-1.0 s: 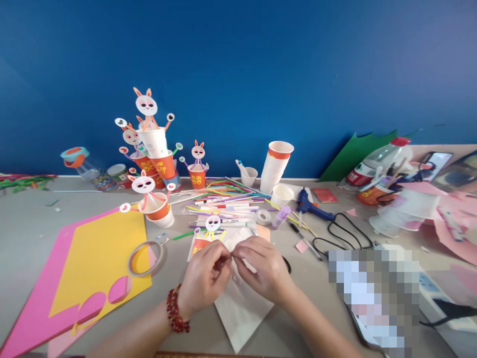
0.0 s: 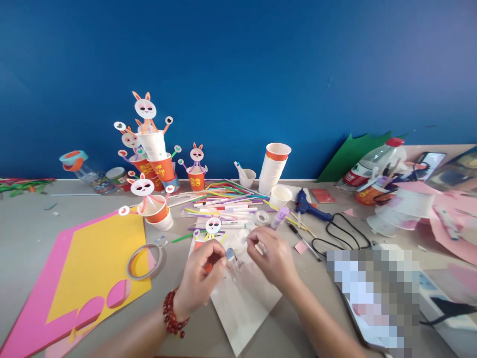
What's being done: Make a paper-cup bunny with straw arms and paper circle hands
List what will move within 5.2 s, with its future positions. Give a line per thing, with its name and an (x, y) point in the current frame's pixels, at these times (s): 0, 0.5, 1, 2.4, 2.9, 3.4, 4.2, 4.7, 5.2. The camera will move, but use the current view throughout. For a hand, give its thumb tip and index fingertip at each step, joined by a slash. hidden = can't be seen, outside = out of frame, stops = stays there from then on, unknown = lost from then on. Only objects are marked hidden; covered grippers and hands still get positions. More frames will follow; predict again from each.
orange paper-cup bunny with yellow straw arms: (204, 248) (204, 248) (204, 248) (211, 262) (219, 260) (222, 264) stops
white paper circle with purple heart: (230, 255) (233, 261) (237, 260) (225, 268) (241, 260) (260, 239) (256, 236) stops
left hand: (224, 257)/(224, 264) (230, 259)/(226, 263) (233, 258)/(229, 263) (209, 263)/(197, 234) (222, 265)/(214, 235) (225, 266)/(219, 237) stops
right hand: (250, 242)/(251, 250) (243, 262)/(238, 264) (239, 261)/(245, 260) (229, 268)/(234, 268) (246, 257)/(250, 257) (263, 234)/(267, 239) (257, 235)/(265, 241) stops

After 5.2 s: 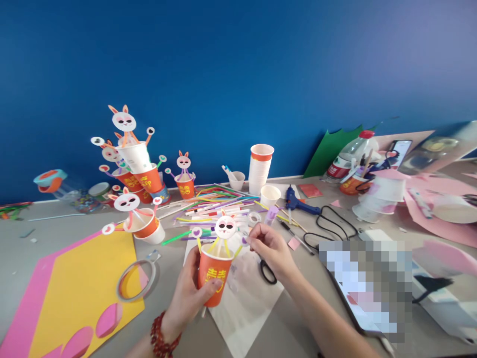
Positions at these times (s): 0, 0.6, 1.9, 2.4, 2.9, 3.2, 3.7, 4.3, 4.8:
right hand: (247, 239)/(254, 243) (247, 239)/(252, 245) (238, 240)/(245, 249) (239, 240)/(246, 249) (242, 238)/(247, 250) (239, 241)/(246, 249) (238, 242)/(246, 250) (233, 251)/(235, 249) (218, 274)/(219, 250)

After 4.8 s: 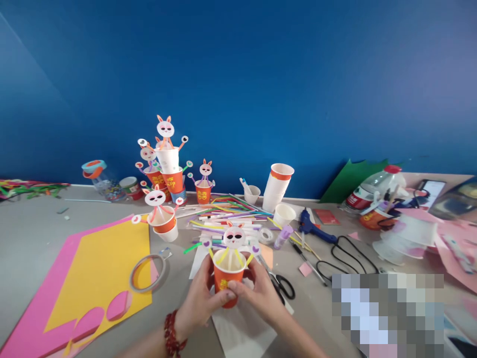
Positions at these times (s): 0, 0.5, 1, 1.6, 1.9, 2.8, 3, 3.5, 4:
orange paper-cup bunny with yellow straw arms: (229, 277) (234, 280) (243, 272) (242, 275) (240, 275) (243, 268) (242, 269) (239, 269) (239, 266)
white paper circle with purple heart: (255, 249) (258, 247) (275, 243) (271, 244) (269, 243) (270, 239) (268, 240) (265, 241) (264, 239)
short green straw piece: (192, 248) (185, 242) (207, 236) (225, 230) stops
left hand: (233, 291)/(226, 253) (197, 245)/(200, 239) (214, 222)/(220, 211) (217, 242)/(222, 237) (221, 240)/(222, 246) (228, 229)/(228, 222) (237, 230)/(236, 227) (230, 223)/(235, 224) (241, 274)/(238, 244)
right hand: (230, 281)/(232, 258) (235, 277)/(235, 255) (249, 272)/(245, 248) (245, 274)/(241, 249) (244, 276)/(241, 251) (248, 269)/(243, 246) (245, 271)/(241, 246) (243, 271)/(240, 247) (246, 268)/(242, 247)

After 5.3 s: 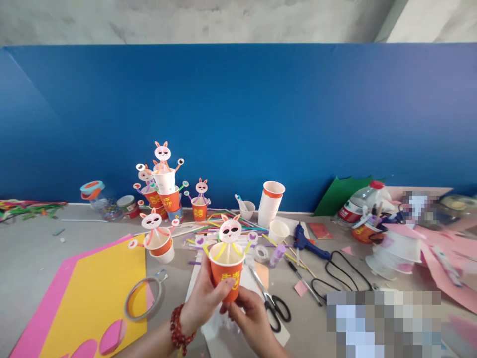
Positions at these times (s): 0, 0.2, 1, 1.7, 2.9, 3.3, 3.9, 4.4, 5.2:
orange paper-cup bunny with yellow straw arms: (227, 271) (225, 271) (227, 271) (223, 270) (226, 270) (230, 272) (226, 270) (232, 263) (238, 260)
left hand: (231, 275)/(222, 250) (229, 274)/(220, 252) (231, 275)/(222, 253) (229, 274)/(218, 251) (230, 275)/(219, 249) (234, 280)/(226, 259) (230, 273)/(221, 249) (233, 271)/(227, 251) (238, 277)/(236, 260)
right hand: (225, 298)/(222, 308) (223, 299)/(222, 309) (225, 299)/(222, 308) (224, 300)/(222, 311) (223, 297)/(221, 308) (228, 297)/(222, 302) (223, 297)/(222, 307) (228, 289)/(225, 294) (234, 284)/(229, 284)

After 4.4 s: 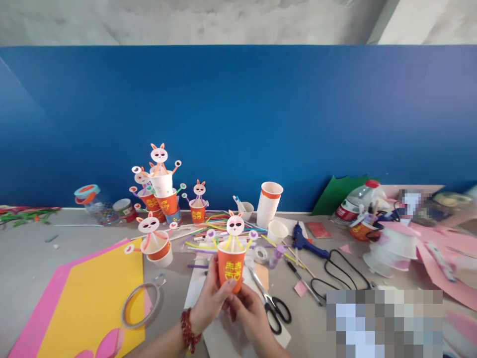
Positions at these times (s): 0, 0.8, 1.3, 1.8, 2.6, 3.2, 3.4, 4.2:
orange paper-cup bunny with yellow straw arms: (231, 266) (237, 263) (236, 263) (232, 264) (235, 267) (237, 264) (227, 259) (220, 255)
white paper circle with purple heart: (253, 235) (258, 236) (260, 241) (255, 237) (260, 244) (266, 247) (248, 232) (240, 223)
left hand: (232, 275)/(225, 254) (237, 280)/(235, 263) (237, 283)/(236, 265) (233, 282)/(234, 270) (234, 286)/(236, 266) (233, 282)/(231, 261) unknown
right hand: (227, 293)/(224, 298) (233, 288)/(228, 287) (229, 290)/(228, 302) (253, 258)/(252, 250) (258, 255)/(256, 254) (253, 290)/(251, 290) (230, 300)/(226, 294) (220, 293)/(223, 309)

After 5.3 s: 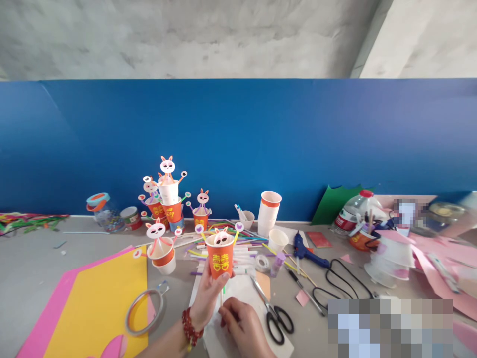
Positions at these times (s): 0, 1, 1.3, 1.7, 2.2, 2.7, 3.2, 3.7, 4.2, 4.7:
orange paper-cup bunny with yellow straw arms: (221, 258) (234, 273) (234, 272) (233, 272) (235, 273) (235, 271) (231, 269) (233, 271) stops
white paper circle with purple heart: (239, 227) (257, 244) (253, 240) (252, 238) (257, 241) (254, 240) (252, 237) (253, 239) (258, 243) (257, 246)
left hand: (227, 271)/(224, 255) (234, 288)/(236, 275) (238, 291)/(235, 269) (237, 289)/(234, 264) (239, 292)/(238, 271) (237, 288)/(235, 265) (235, 285)/(233, 264) (234, 284)/(235, 266) (238, 288)/(238, 273) (236, 282)/(235, 271)
right hand: (222, 305)/(223, 323) (232, 297)/(228, 301) (234, 295)/(230, 299) (232, 295)/(232, 303) (235, 296)/(231, 302) (234, 294)/(230, 298) (231, 295)/(228, 308) (233, 294)/(228, 307) (236, 292)/(233, 302) (255, 277)/(253, 279)

